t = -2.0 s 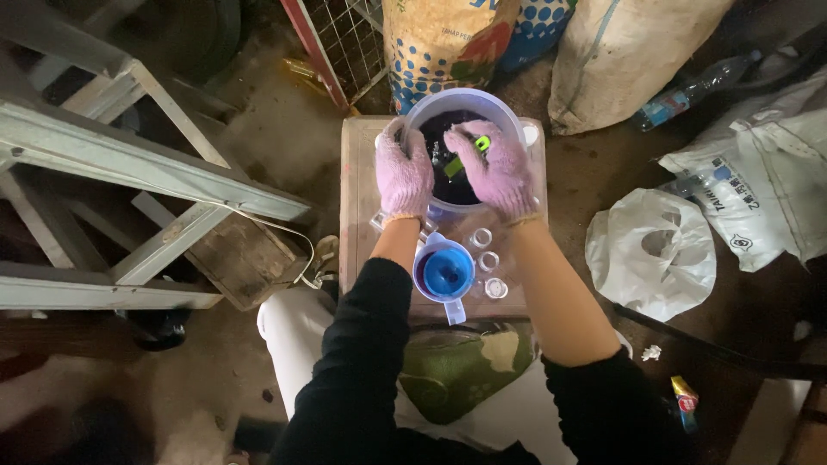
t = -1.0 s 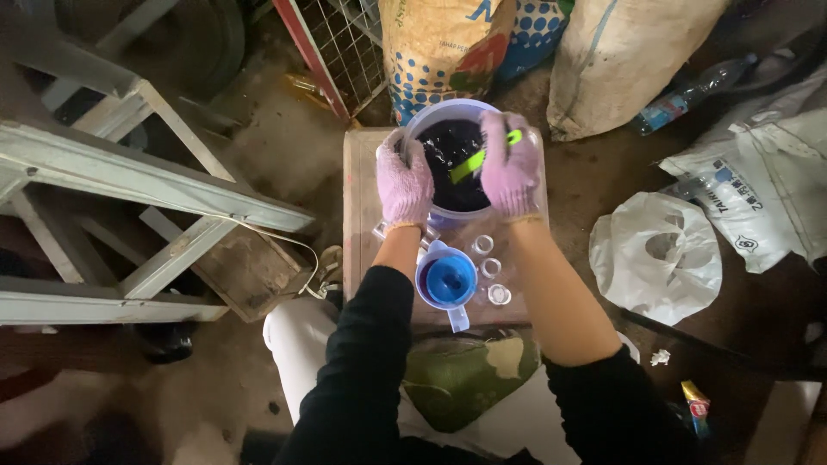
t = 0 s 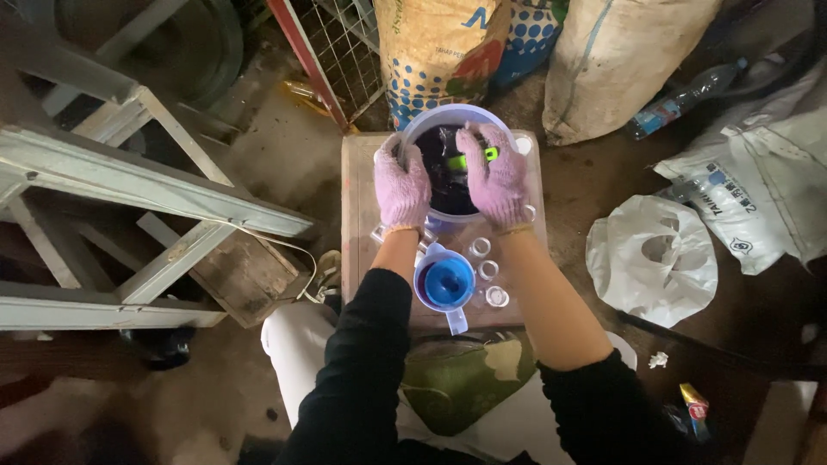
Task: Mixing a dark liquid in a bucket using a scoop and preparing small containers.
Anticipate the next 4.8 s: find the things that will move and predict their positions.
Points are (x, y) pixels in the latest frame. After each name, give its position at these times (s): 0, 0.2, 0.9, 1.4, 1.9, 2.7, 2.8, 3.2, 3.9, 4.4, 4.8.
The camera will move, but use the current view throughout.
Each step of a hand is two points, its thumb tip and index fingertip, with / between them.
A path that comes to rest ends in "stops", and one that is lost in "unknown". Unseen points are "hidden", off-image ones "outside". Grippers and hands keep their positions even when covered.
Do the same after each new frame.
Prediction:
green plastic ladle: (465, 160) (463, 168) (467, 155) (497, 164) (545, 154) (622, 133) (631, 136) (596, 131) (471, 161) (476, 151) (460, 162)
right hand: (460, 122)/(470, 117) (441, 134)/(452, 129) (444, 143)/(456, 142) (532, 123)/(538, 131) (636, 118)/(640, 123) (792, 125)/(785, 123) (800, 141)/(796, 132) (719, 121)/(714, 103) (453, 154)/(469, 149) (452, 143)/(469, 136) (456, 163)/(452, 153)

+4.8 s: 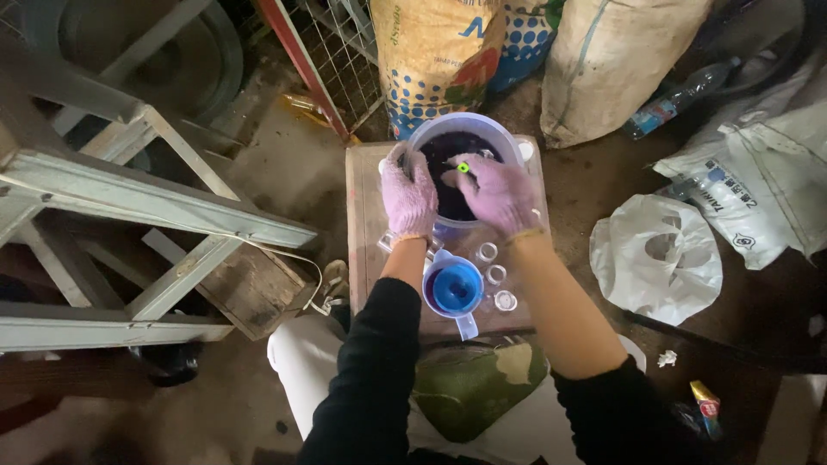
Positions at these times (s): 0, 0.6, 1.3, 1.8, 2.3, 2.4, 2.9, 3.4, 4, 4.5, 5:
green plastic ladle: (463, 168) (480, 150) (486, 146) (470, 156) (465, 168) (466, 167) (468, 166) (471, 163) (468, 159) (477, 157) (463, 167)
right hand: (459, 170)/(454, 160) (462, 148)/(473, 155) (466, 136)/(481, 142) (472, 128)/(479, 132) (455, 169)/(460, 166) (456, 164)/(464, 161) (453, 159)/(460, 156) (448, 154)/(461, 143) (451, 162)/(455, 148) (455, 154)/(465, 154) (462, 138)/(479, 131)

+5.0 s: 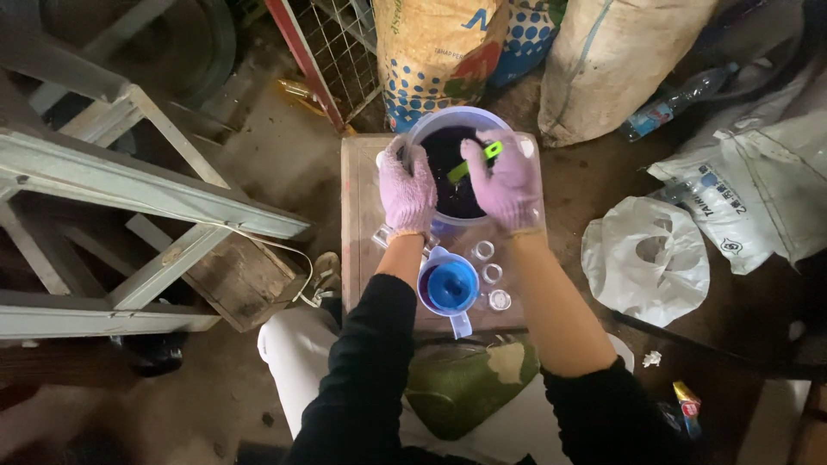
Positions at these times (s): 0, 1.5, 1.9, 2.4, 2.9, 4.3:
green plastic ladle: (467, 165) (476, 154) (478, 154) (479, 146) (469, 155) (487, 147)
right hand: (467, 135)/(484, 129) (453, 151)/(465, 153) (493, 118)/(502, 121) (465, 136)/(474, 133) (452, 153)/(465, 150) (465, 136)/(476, 139)

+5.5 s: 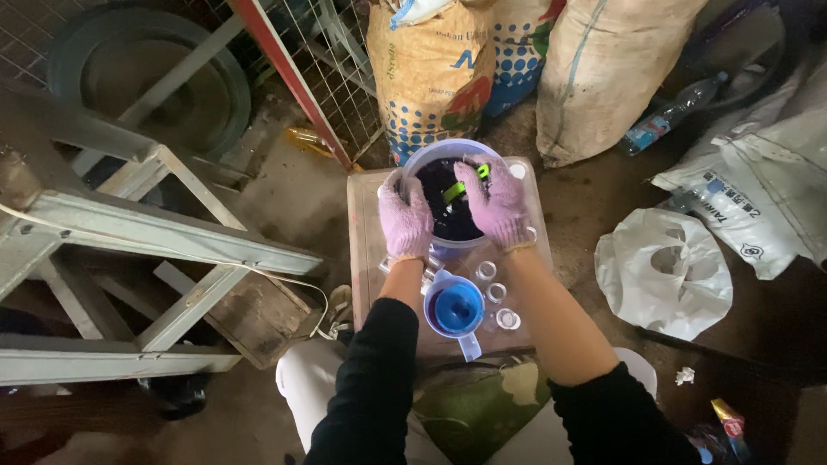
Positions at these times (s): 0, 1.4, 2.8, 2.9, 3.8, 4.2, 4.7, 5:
green plastic ladle: (461, 186) (461, 178) (471, 172) (464, 186) (470, 167) (460, 172) (453, 181) (466, 189)
right hand: (454, 155)/(468, 150) (438, 176)/(451, 177) (453, 158)/(460, 180) (464, 145)/(467, 163) (449, 164)/(461, 153) (448, 163)/(454, 148) (441, 181)/(449, 180) (460, 147)/(471, 151)

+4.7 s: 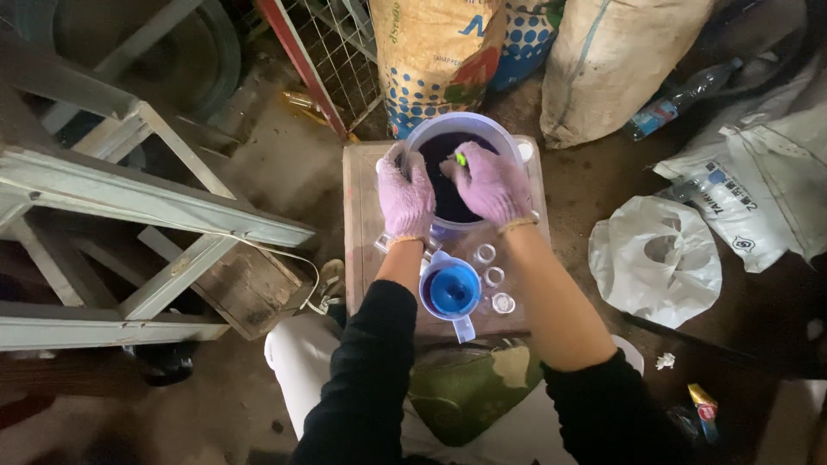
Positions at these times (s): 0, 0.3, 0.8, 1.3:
green plastic ladle: (461, 159) (475, 169) (473, 155) (470, 162)
right hand: (449, 159)/(457, 158) (472, 123)/(483, 128) (451, 144)/(468, 141) (460, 138)/(468, 139)

